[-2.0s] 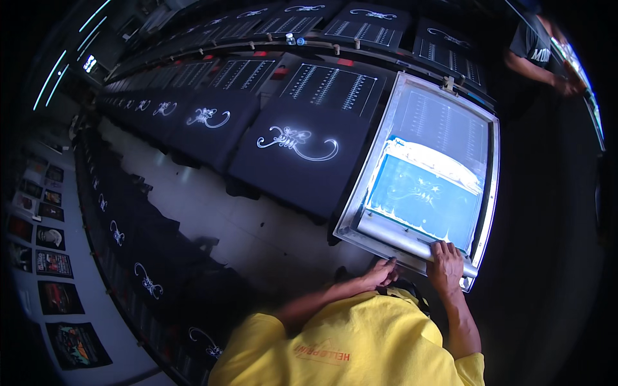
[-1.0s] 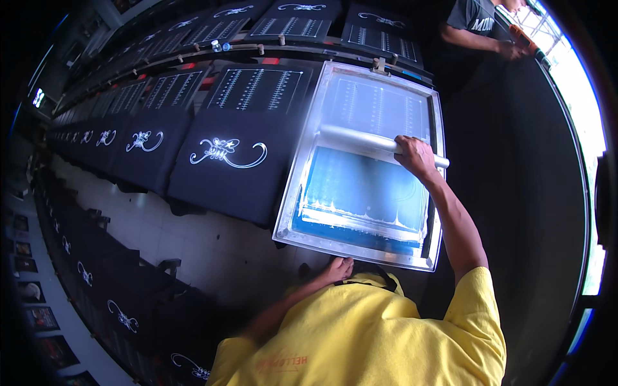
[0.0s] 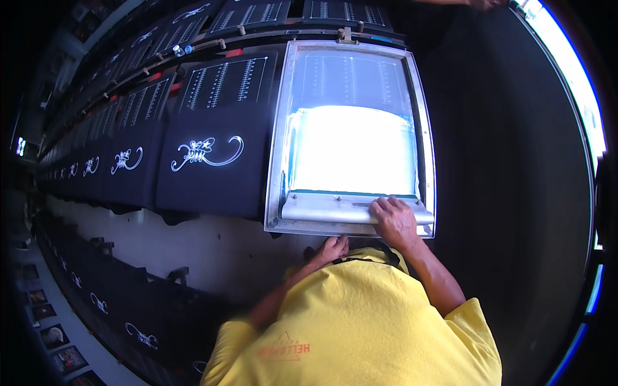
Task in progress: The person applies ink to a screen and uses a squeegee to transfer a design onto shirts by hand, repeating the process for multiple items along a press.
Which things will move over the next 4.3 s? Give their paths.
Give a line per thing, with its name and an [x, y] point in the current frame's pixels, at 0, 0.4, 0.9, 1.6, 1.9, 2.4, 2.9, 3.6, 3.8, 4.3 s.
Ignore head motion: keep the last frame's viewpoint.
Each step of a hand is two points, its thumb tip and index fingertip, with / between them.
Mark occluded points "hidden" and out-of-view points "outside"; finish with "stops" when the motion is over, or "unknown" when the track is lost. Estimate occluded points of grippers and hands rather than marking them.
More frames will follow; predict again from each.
metal squeegee with green blade: [355, 208] [346, 215] [340, 223] [340, 223] [340, 223] [342, 209] [346, 190] [348, 204] [345, 196] [344, 142]
left hand: [346, 235]/[345, 249] [341, 239]/[342, 241] [270, 224]/[275, 224] [251, 211]/[252, 208] [250, 202]/[248, 199] [285, 235]/[289, 211] [285, 192]/[292, 183] [287, 206]/[293, 197] [283, 200]/[289, 191] [282, 144]/[286, 141]
right hand: [376, 222]/[374, 209] [363, 233]/[359, 217] [414, 205]/[420, 195] [415, 206]/[413, 202] [416, 199]/[415, 195] [399, 234]/[391, 208] [399, 197]/[399, 188] [405, 216]/[403, 207] [404, 210]/[402, 201] [401, 149]/[398, 144]

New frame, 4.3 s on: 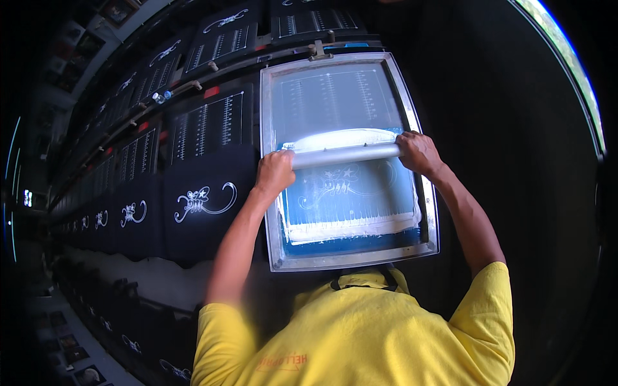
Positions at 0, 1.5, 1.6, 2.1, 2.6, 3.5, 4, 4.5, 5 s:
aluminum screen printing frame: [345, 156] [345, 156] [345, 156] [345, 156] [345, 156] [341, 152] [329, 148] [210, 198] [202, 251]
metal squeegee with green blade: [345, 155] [343, 154] [342, 149] [354, 206] [353, 223] [347, 232] [331, 230] [248, 282] [260, 315]
left hand: [285, 165]/[289, 161] [284, 165]/[289, 160] [283, 160]/[288, 153] [292, 214]/[299, 202] [303, 239]/[307, 221] [268, 214]/[268, 215] [240, 208]/[247, 214] [174, 304]/[183, 301] [202, 345]/[210, 342]
right hand: [404, 148]/[400, 143] [403, 151]/[398, 146] [401, 145]/[395, 140] [413, 197]/[410, 193] [403, 236]/[402, 208] [425, 193]/[422, 190] [418, 185]/[411, 196] [294, 208]/[292, 203] [280, 232]/[279, 228]

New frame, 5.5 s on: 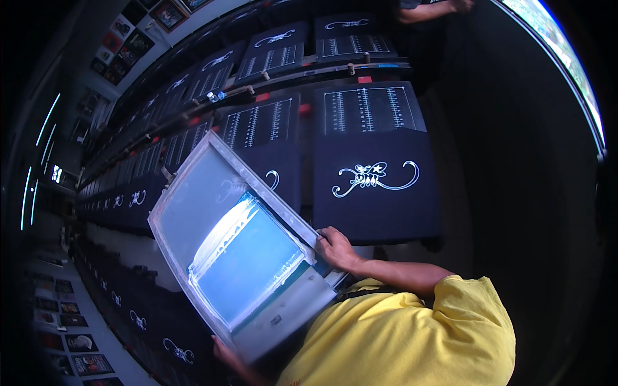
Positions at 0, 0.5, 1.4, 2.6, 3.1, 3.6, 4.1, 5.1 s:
aluminum screen printing frame: [237, 239] [243, 246] [262, 310] [451, 357] [500, 207] [484, 117] [492, 181] [464, 240]
metal squeegee with green blade: [279, 315] [299, 314] [344, 262] [426, 285] [433, 198] [427, 156] [426, 186] [417, 224]
left hand: [212, 336]/[219, 335] [232, 350]/[240, 346] [338, 349]/[340, 342] [479, 306]/[476, 297] [500, 216]/[492, 213] [496, 172]/[490, 176] [496, 203]/[490, 200] [476, 236]/[474, 232]
right hand: [320, 237]/[319, 234] [331, 228]/[329, 224] [293, 177]/[298, 181] [343, 299]/[339, 301] [346, 222]/[344, 227] [345, 176]/[346, 182] [336, 210]/[333, 217] [347, 247]/[341, 252]

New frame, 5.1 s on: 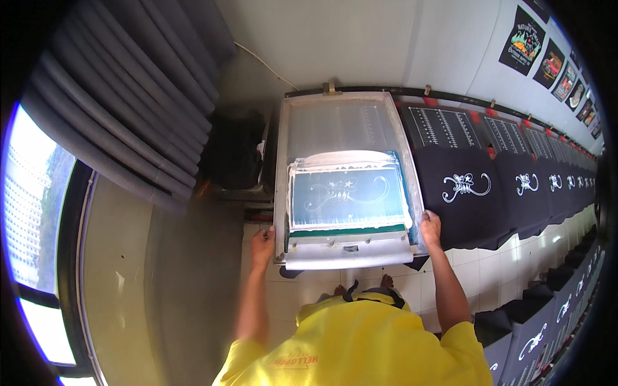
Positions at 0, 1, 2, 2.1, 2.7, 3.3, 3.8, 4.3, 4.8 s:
aluminum screen printing frame: [346, 174] [301, 192] [311, 165] [311, 165] [344, 175] stops
metal squeegee with green blade: [349, 247] [302, 239] [314, 206] [314, 206] [327, 204] [331, 138] [348, 149] [356, 190] [345, 126]
left hand: [270, 229]/[269, 238] [298, 266]/[298, 270] [308, 232]/[308, 235] [308, 232]/[309, 235] [291, 217]/[293, 205] [300, 146]/[304, 137] [309, 154]/[313, 149] [320, 200]/[325, 190] [309, 134]/[313, 128]
right hand: [423, 213]/[424, 210] [318, 244]/[316, 234] [330, 211]/[326, 203] [330, 211]/[326, 203] [362, 208]/[355, 194] [363, 140]/[360, 134] [384, 152]/[382, 146] [392, 191]/[388, 185] [379, 129]/[377, 124]

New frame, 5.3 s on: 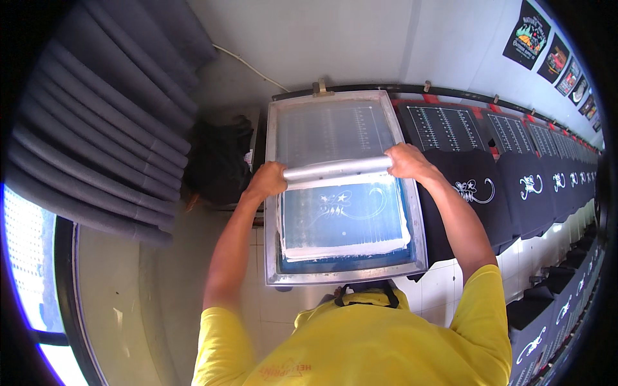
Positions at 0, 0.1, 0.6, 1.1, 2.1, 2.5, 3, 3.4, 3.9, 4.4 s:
aluminum screen printing frame: [339, 183] [339, 183] [339, 183] [339, 183] [354, 186] [363, 190] [363, 199] [381, 168] [412, 283] [398, 234]
metal squeegee with green blade: [337, 170] [333, 173] [337, 259] [351, 271] [356, 266] [359, 267] [362, 267] [382, 257] [397, 359] [391, 327]
left hand: [278, 182]/[286, 175] [277, 185]/[284, 178] [284, 269]/[289, 258] [305, 288]/[306, 269] [278, 246]/[279, 255] [282, 248]/[284, 252] [295, 249]/[297, 256] [293, 233]/[292, 235] [301, 352]/[299, 346] [294, 311]/[292, 306]
right hand: [392, 168]/[389, 160] [386, 174]/[383, 166] [391, 259]/[388, 253] [386, 286]/[395, 263] [428, 231]/[428, 224] [432, 230]/[431, 224] [425, 237]/[426, 231] [462, 221]/[460, 213] [482, 311]/[483, 303] [475, 279]/[475, 270]

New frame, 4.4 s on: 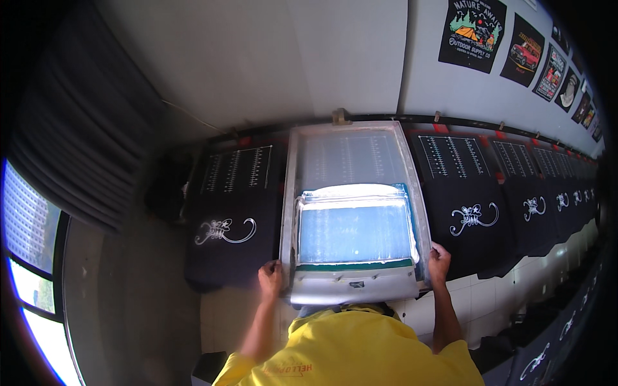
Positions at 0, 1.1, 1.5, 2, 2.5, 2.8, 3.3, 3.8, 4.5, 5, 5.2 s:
metal squeegee with green blade: [354, 284] [378, 280] [337, 333] [364, 292] [362, 201] [359, 166] [364, 202] [358, 202] [372, 164] [379, 228] [384, 260]
left hand: [278, 262]/[277, 261] [338, 301]/[339, 284] [293, 334]/[298, 327] [321, 298]/[327, 289] [333, 205]/[336, 201] [330, 170]/[333, 166] [328, 207]/[331, 202] [328, 207]/[331, 201] [340, 167]/[342, 165] [339, 230]/[343, 225] [338, 271]/[343, 262]
right hand: [432, 250]/[431, 243] [416, 294]/[413, 273] [375, 334]/[375, 324] [403, 294]/[405, 286] [392, 201]/[389, 198] [386, 169]/[385, 165] [397, 203]/[396, 198] [390, 203]/[386, 199] [401, 164]/[400, 160] [419, 225]/[418, 219] [426, 261]/[423, 255]

